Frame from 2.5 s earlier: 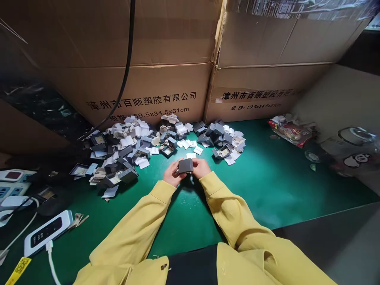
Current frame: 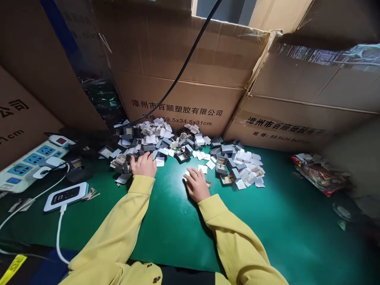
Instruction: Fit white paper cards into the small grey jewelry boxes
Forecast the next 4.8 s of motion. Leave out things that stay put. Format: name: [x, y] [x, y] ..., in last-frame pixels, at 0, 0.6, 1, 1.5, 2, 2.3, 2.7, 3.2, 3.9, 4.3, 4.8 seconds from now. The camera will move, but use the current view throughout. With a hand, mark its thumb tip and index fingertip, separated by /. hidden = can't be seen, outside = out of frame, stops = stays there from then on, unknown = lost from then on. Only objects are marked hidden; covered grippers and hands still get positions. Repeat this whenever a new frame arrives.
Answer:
small grey jewelry box: hidden [143, 156] [189, 169] [192, 173] [191, 174] [182, 162] [184, 164] [189, 170] stops
white paper card: hidden hidden hidden hidden hidden hidden [201, 156] [190, 169] [187, 176] stops
left hand: [155, 161]/[154, 155] [149, 154]/[144, 152] [180, 168]/[177, 172] [185, 171]/[182, 174] [188, 166]/[192, 170] [177, 158]/[183, 161] [177, 161]/[184, 161] [185, 165]/[188, 165] [187, 167]/[190, 166] stops
right hand: [189, 183]/[183, 178] [206, 183]/[205, 180] [209, 176]/[208, 179] [197, 174]/[198, 169] [196, 172]/[195, 169] [205, 152]/[203, 151] [205, 155]/[204, 157] [194, 170]/[192, 168] [191, 169]/[188, 170] stops

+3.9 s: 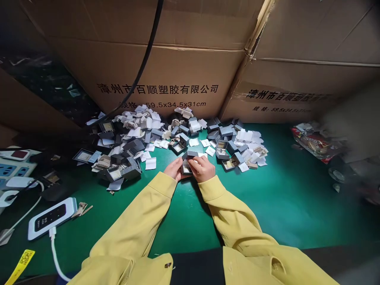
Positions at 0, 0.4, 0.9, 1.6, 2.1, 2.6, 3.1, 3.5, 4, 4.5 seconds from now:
small grey jewelry box: [188, 163] [189, 163] [188, 162] [189, 162] [190, 163] [190, 163] [187, 161] [183, 160] [186, 160] [180, 158]
white paper card: [186, 169] [187, 168] [187, 166] [187, 166] [188, 168] [187, 165] [185, 163] [182, 161] [185, 163] [180, 158]
left hand: [184, 159]/[187, 157] [186, 160]/[186, 161] [184, 158]/[186, 159] [185, 160]/[186, 160] [187, 161]/[185, 162] [188, 162]/[186, 163] [182, 158]/[181, 159] [181, 156]/[180, 157] [183, 159]/[183, 157] [177, 155]/[179, 150]
right hand: [190, 161]/[186, 162] [189, 161]/[190, 165] [188, 163]/[188, 163] [190, 161]/[190, 162] [190, 162]/[190, 163] [189, 162]/[192, 163] [187, 163]/[187, 160] [180, 172]/[183, 157] [179, 171]/[182, 156] [208, 151]/[208, 142]

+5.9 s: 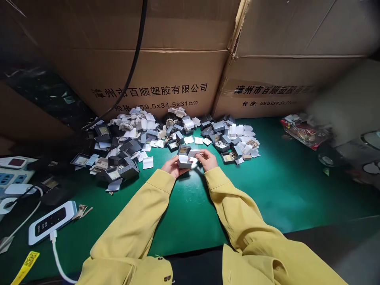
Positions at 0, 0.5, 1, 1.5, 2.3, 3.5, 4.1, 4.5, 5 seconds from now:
small grey jewelry box: [185, 157] [189, 160] [188, 161] [188, 161] [188, 160] [169, 160] [146, 155] [147, 157] [154, 163]
white paper card: [195, 153] [194, 161] [190, 157] [190, 157] [187, 157] [168, 154] [145, 147] [146, 148] [155, 155]
left hand: [179, 156]/[187, 155] [182, 158]/[187, 157] [183, 159]/[188, 156] [183, 159]/[188, 156] [182, 158]/[187, 157] [163, 158]/[166, 153] [136, 156]/[147, 150] [139, 156]/[150, 152] [146, 161]/[159, 156]
right hand: [195, 154]/[197, 154] [197, 155]/[196, 152] [194, 158]/[192, 156] [194, 156]/[193, 154] [193, 160]/[188, 155] [184, 164]/[169, 154] [138, 131]/[138, 115] [161, 139]/[158, 134] [175, 172]/[173, 155]

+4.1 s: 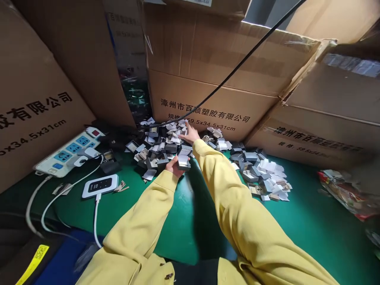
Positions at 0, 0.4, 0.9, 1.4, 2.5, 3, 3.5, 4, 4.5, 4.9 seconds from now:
small grey jewelry box: [185, 158] [186, 159] [190, 166] [198, 170] [202, 169] [205, 175] [213, 170] [211, 169] [216, 170] [219, 177]
white paper card: [186, 150] [188, 152] [193, 160] [202, 164] [203, 163] [208, 170] [216, 165] [215, 164] hidden hidden
white folded paper insert: hidden hidden hidden [208, 178] [211, 183] [212, 186] [219, 183] [219, 179] [226, 175] [229, 175]
left hand: [178, 155]/[186, 154] [180, 157]/[189, 156] [185, 162]/[194, 162] [193, 166]/[201, 167] [195, 166]/[201, 169] [200, 168]/[207, 173] [209, 164]/[215, 167] [208, 162]/[215, 166] [213, 169]/[213, 166] [220, 186]/[217, 173]
right hand: [182, 136]/[186, 124] [199, 148]/[197, 144] [202, 181]/[205, 165] [204, 181]/[213, 180] [215, 192]/[214, 184] [216, 193]/[214, 181] [219, 188]/[218, 175] [217, 187]/[218, 175] [225, 181]/[227, 173] [227, 179]/[229, 172]

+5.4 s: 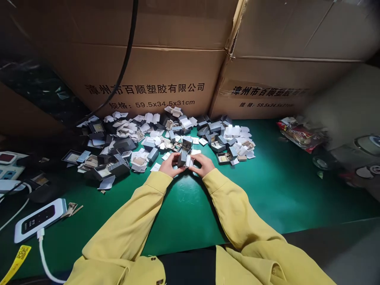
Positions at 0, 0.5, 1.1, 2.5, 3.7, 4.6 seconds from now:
right hand: [189, 168]/[187, 157] [191, 168]/[188, 161] [191, 170]/[187, 161] [184, 166]/[185, 159] [182, 166]/[181, 162] [180, 166]/[180, 166]

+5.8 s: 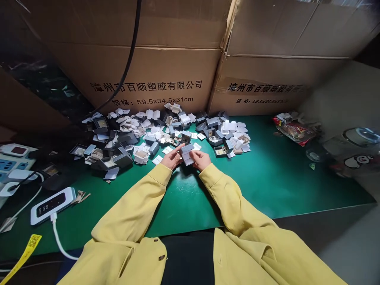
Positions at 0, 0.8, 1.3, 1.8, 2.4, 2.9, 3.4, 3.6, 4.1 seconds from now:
small grey jewelry box: [187, 154] [188, 157] [191, 158] [193, 160] [184, 156] [187, 155] [187, 155] [189, 156] [191, 154]
white paper card: [187, 150] [188, 155] [192, 152] [194, 155] [184, 154] [187, 154] [186, 154] [188, 152] hidden
left hand: [181, 154]/[184, 144] [189, 158]/[188, 154] [191, 158]/[189, 158] [193, 161]/[191, 164] [184, 152]/[179, 153] [187, 155]/[187, 154] [187, 157]/[188, 154] [185, 161]/[189, 152] [189, 161]/[185, 148]

